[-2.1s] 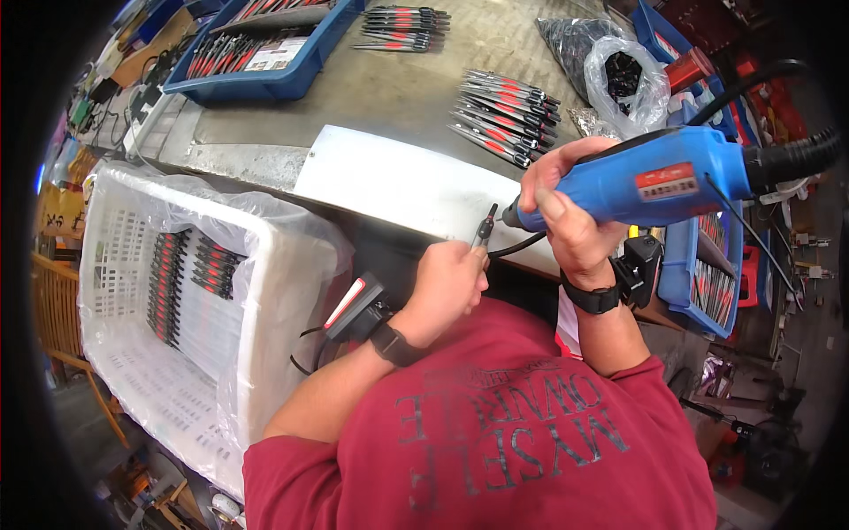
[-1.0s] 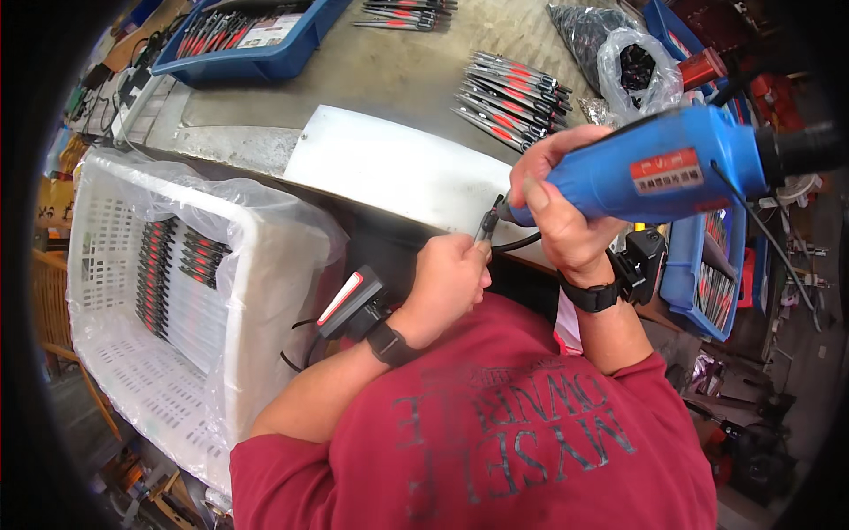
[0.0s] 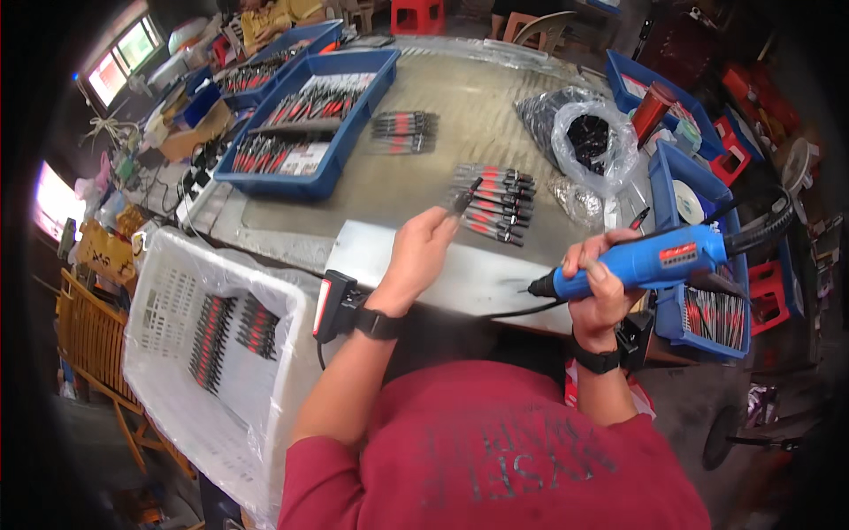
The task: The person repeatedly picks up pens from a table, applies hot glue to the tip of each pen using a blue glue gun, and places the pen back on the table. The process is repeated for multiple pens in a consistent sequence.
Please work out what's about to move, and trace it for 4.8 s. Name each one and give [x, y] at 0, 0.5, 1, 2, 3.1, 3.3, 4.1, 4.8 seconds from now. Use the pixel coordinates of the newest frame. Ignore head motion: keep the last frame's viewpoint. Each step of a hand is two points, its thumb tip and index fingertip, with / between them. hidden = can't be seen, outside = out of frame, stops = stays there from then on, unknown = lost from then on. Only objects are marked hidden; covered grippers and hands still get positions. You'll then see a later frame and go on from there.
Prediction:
blue electric screwdriver-style tool: [637, 262] [649, 274] [646, 272] [635, 266] [624, 263] [611, 259] [584, 250] [568, 243]
silver and red pen-like tool: [455, 209] [496, 169] [500, 172] [489, 169] stops
silver and red pen-like tool: [398, 150] [398, 150] [398, 150] [401, 157] [475, 306] stops
left hand: [454, 221]/[449, 233] [488, 178]/[486, 173] [502, 183]/[499, 177] [401, 162]/[396, 155] [476, 319]/[478, 331] [476, 317]/[479, 329] unknown
right hand: [588, 262]/[619, 223] [606, 281]/[626, 239] [602, 281]/[625, 241] [602, 273]/[618, 235] [582, 263]/[609, 222] [561, 267]/[587, 217] [526, 266]/[550, 214] [500, 270]/[508, 223]

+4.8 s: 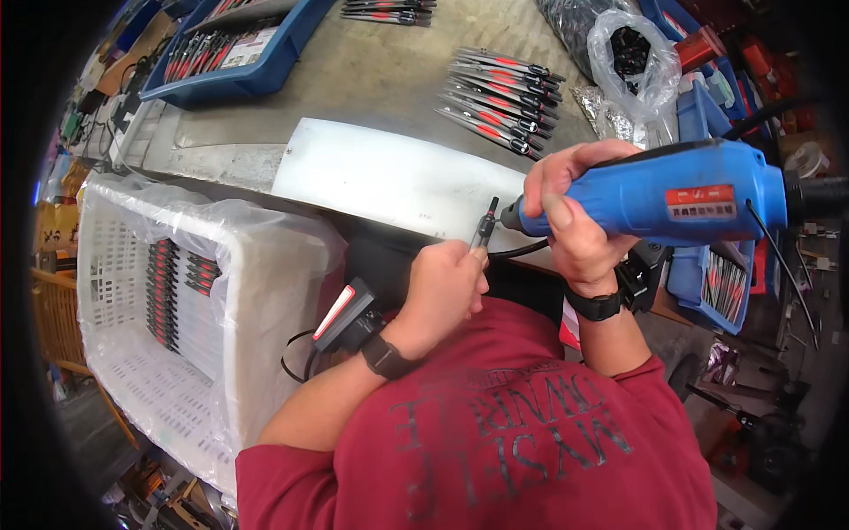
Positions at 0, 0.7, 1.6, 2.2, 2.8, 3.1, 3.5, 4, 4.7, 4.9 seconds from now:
blue electric screwdriver-style tool: [653, 196] [661, 184] [642, 166] [602, 123] [702, 233] [702, 239] [701, 236] [692, 229] [688, 217] [686, 212]
silver and red pen-like tool: [483, 232] [482, 236] [481, 236] [480, 234] [465, 107] [502, 111] hidden hidden hidden hidden
left hand: [482, 251]/[484, 275] [484, 250]/[487, 270] [485, 249]/[488, 269] [486, 249]/[486, 274] [450, 133]/[444, 146] [481, 133]/[485, 115] [492, 125]/[506, 114] [468, 91]/[475, 75] [383, 22]/[382, 8] [385, 22]/[382, 8]
right hand: [546, 212]/[560, 140] [554, 194]/[582, 124] [530, 184]/[576, 109] [482, 170]/[519, 99] [649, 216]/[681, 171] [658, 231]/[683, 186] [656, 233]/[681, 189] [650, 228]/[674, 184] [654, 222]/[670, 180] [651, 218]/[667, 176]

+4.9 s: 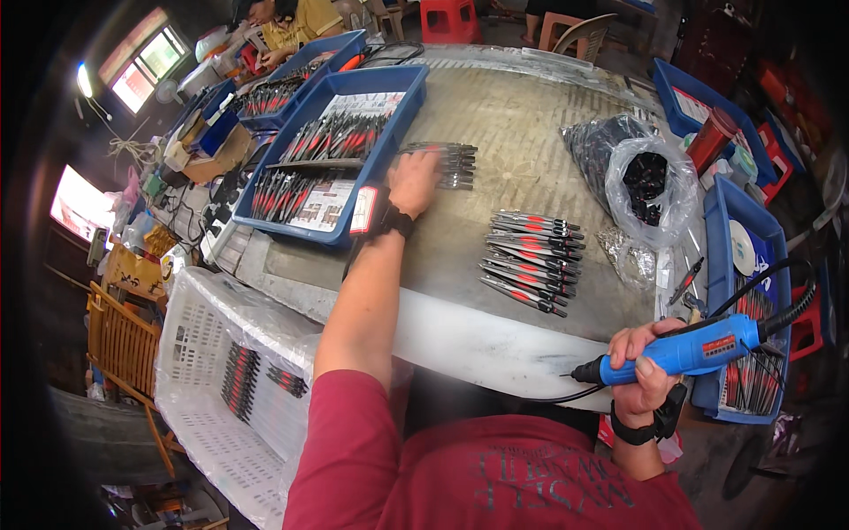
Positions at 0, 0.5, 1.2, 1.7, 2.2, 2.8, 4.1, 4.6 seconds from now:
blue electric screwdriver-style tool: [678, 351] [675, 353] [674, 355] [678, 355] [669, 362] [636, 370] [614, 373] [602, 359]
silver and red pen-like tool: [444, 185] [444, 185] [444, 182] [499, 270] [505, 382] [507, 380] stops
left hand: [437, 176]/[434, 163] [437, 178]/[435, 163] [440, 182]/[435, 171] [503, 284]/[499, 265] [504, 395]/[508, 404] [509, 389]/[512, 403] stops
right hand: [641, 364]/[664, 319] [641, 367]/[663, 318] [635, 367]/[669, 310] [635, 365]/[670, 311] [618, 364]/[654, 315] [575, 382]/[608, 320] [547, 383]/[579, 321] [518, 366]/[549, 331]

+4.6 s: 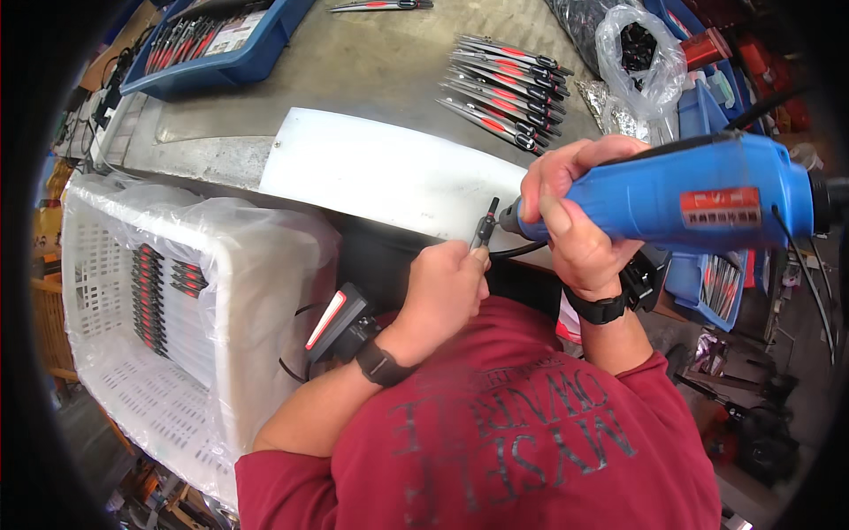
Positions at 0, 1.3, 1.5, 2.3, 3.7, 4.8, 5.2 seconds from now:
blue electric screwdriver-style tool: [661, 196] [664, 181] [660, 181] [710, 228] [697, 229] [699, 226] [694, 219]
silver and red pen-like tool: [483, 232] [481, 231] [482, 232] [471, 183] hidden hidden hidden
silver and red pen-like tool: [378, 5] [378, 5] [378, 5] [378, 5] [378, 5] [482, 225] [480, 231]
left hand: [481, 251]/[483, 277] [483, 246]/[487, 266] [482, 248]/[487, 268] [471, 206]/[474, 224] [406, 26]/[404, 11] [475, 242]/[472, 248] [472, 249]/[475, 265]
right hand: [533, 199]/[578, 151] [559, 195]/[588, 117] [526, 199]/[573, 115] [639, 212]/[683, 160] [653, 225]/[687, 180] [661, 214]/[687, 174] [640, 212]/[670, 157]

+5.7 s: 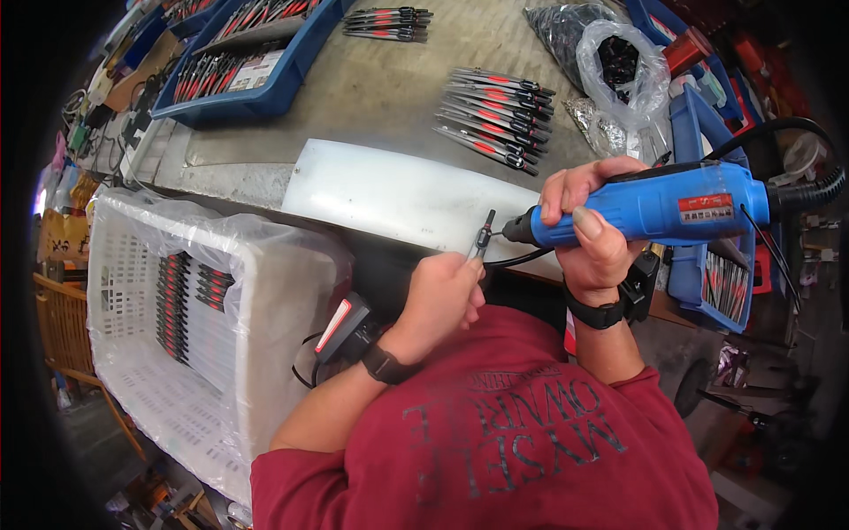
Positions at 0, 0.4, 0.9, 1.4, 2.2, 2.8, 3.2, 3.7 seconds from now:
blue electric screwdriver-style tool: [647, 205] [643, 202] [637, 200] [615, 157] [627, 172] [610, 157] [576, 139] [691, 221]
silver and red pen-like tool: [480, 242] [481, 243] [481, 243] [483, 245] [481, 242] [482, 246] [481, 244] [457, 157]
left hand: [478, 261]/[483, 281] [478, 261]/[483, 279] [480, 259]/[484, 280] [482, 264]/[486, 285] [482, 258]/[485, 277] [482, 262]/[484, 288] [481, 259]/[485, 284] [456, 178]/[459, 195]
right hand: [579, 218]/[610, 152] [573, 214]/[603, 146] [553, 216]/[578, 147] [507, 194]/[538, 131] [538, 194]/[550, 127] [491, 192]/[526, 122] [477, 191]/[501, 124] [634, 212]/[669, 170]

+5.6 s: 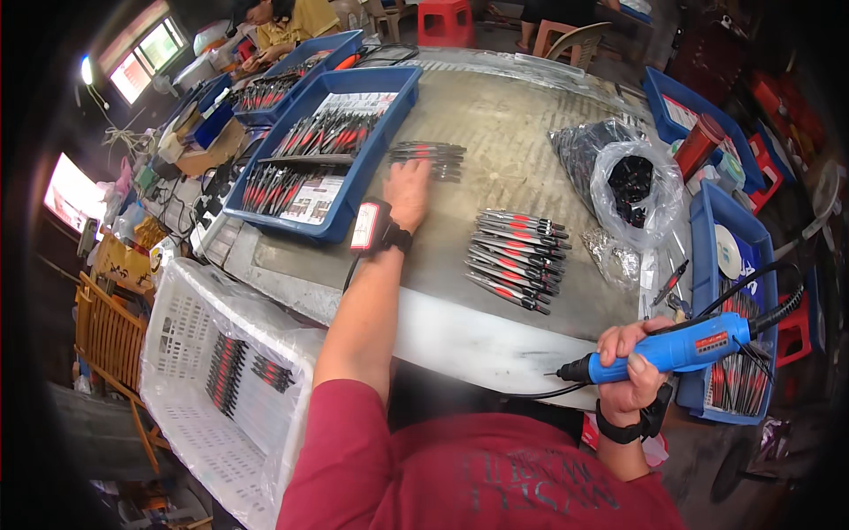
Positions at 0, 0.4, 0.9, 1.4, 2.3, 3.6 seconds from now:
blue electric screwdriver-style tool: [669, 350] [665, 348] [664, 352] [661, 353] [611, 353] [582, 333]
silver and red pen-like tool: [432, 178] [433, 183] [444, 187] [484, 364] [489, 372] [490, 372]
left hand: [427, 179]/[427, 168] [432, 184]/[428, 171] [444, 194]/[436, 188] [478, 378]/[482, 386] [493, 382]/[494, 399] [495, 382]/[497, 401]
right hand: [633, 363]/[657, 315] [631, 362]/[654, 312] [626, 365]/[655, 313] [615, 357]/[651, 308] [546, 364]/[580, 298] [497, 355]/[528, 300]

